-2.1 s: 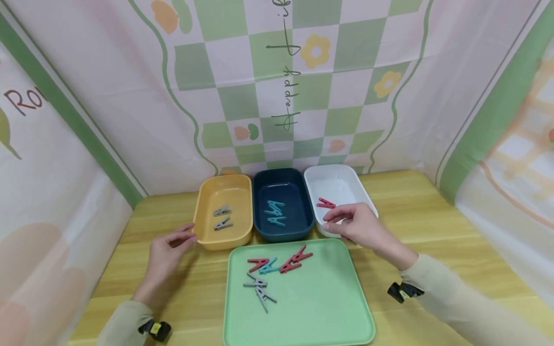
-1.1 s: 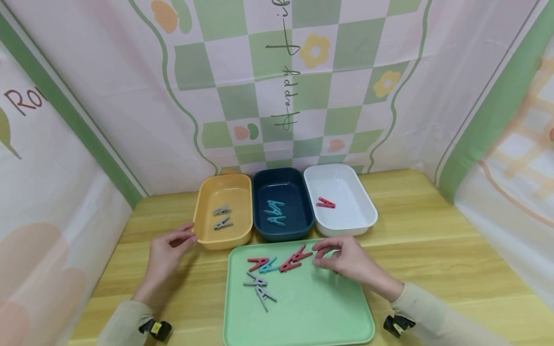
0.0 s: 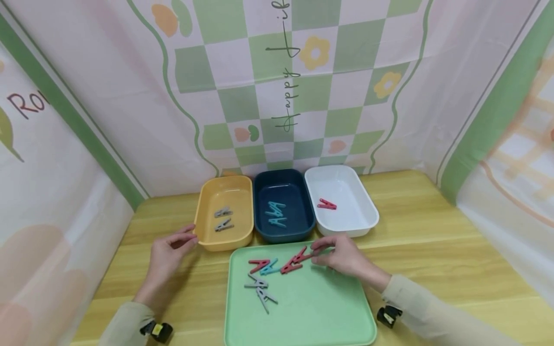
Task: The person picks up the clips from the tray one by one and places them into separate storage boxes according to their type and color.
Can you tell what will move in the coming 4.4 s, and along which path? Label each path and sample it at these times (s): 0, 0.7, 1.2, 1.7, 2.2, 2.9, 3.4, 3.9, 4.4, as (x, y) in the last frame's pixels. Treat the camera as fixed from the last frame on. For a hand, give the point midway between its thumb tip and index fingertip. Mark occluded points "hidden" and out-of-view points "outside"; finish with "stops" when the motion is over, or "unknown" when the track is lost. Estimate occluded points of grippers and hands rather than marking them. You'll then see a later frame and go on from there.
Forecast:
red clothespin: (301, 257) (301, 257) (301, 257) (300, 259) (300, 259) (304, 257) (306, 248) (313, 231) (326, 210)
right hand: (323, 254) (320, 255) (320, 254) (318, 257) (317, 258) (320, 253) (323, 243) (332, 227) (344, 207)

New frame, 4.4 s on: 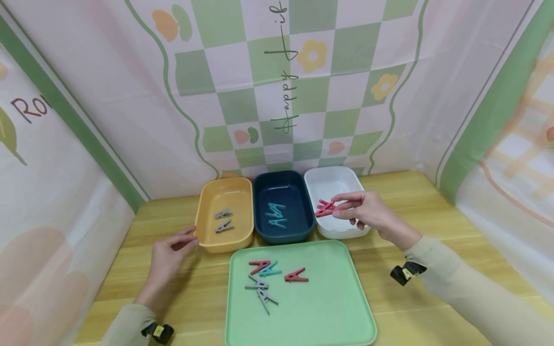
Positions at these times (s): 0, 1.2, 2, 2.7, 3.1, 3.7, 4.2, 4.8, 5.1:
red clothespin: (325, 210) (330, 202) (331, 204) (338, 221) stops
right hand: (344, 207) (350, 200) (348, 202) (351, 201) (350, 199) (343, 212) (333, 234) (324, 247) (322, 251)

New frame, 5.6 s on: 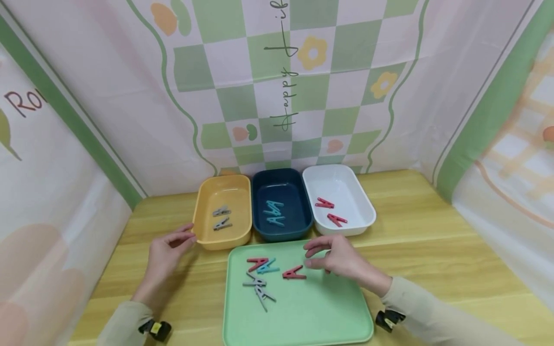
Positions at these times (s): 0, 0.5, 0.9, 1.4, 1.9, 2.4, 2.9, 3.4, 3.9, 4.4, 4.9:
red clothespin: (293, 274) (293, 274) (293, 274) (293, 274) (293, 274) (294, 274) (295, 269) (295, 260) (301, 240) (311, 209) (318, 194)
right hand: (316, 256) (312, 265) (312, 270) (310, 272) (310, 275) (311, 274) (313, 268) (313, 260) (319, 239) (331, 209) (337, 194)

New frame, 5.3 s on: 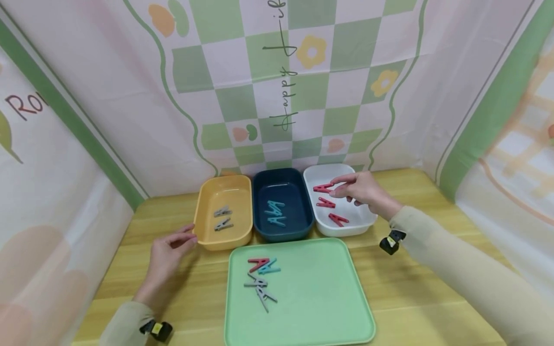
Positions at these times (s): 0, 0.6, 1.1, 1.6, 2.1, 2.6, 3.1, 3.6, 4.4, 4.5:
right hand: (342, 188) (342, 188) (344, 188) (347, 188) (341, 186) (334, 197) (330, 212) (325, 229) (313, 248) (311, 251)

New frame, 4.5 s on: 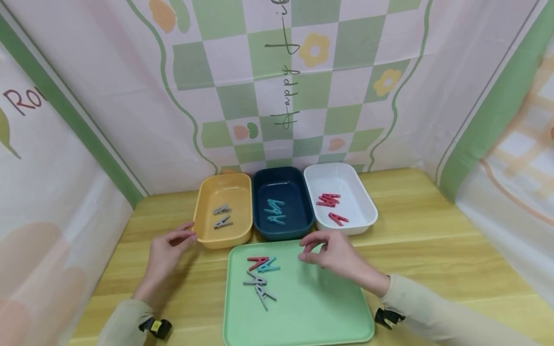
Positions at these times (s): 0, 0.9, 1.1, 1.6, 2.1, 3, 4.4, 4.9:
teal clothespin: (268, 266) (268, 266) (268, 266) (268, 266) (268, 266) (268, 266) (273, 245) (276, 230)
right hand: (312, 251) (298, 259) (296, 260) (291, 260) (288, 260) (286, 264) (292, 244) (297, 228)

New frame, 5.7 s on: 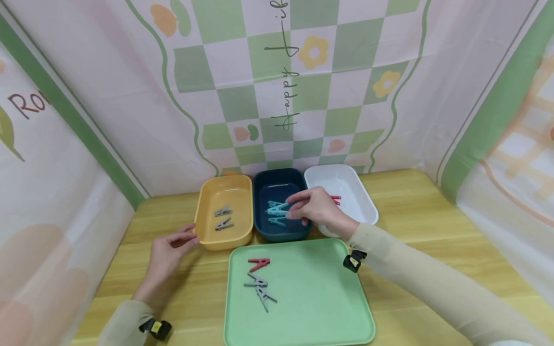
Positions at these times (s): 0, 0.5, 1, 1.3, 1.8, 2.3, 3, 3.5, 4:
teal clothespin: (278, 210) (277, 201) (273, 193) (271, 190) (270, 189) (271, 189) (279, 200) stops
right hand: (298, 209) (297, 200) (290, 192) (288, 191) (287, 188) (288, 188) (291, 188) (291, 186) (287, 198)

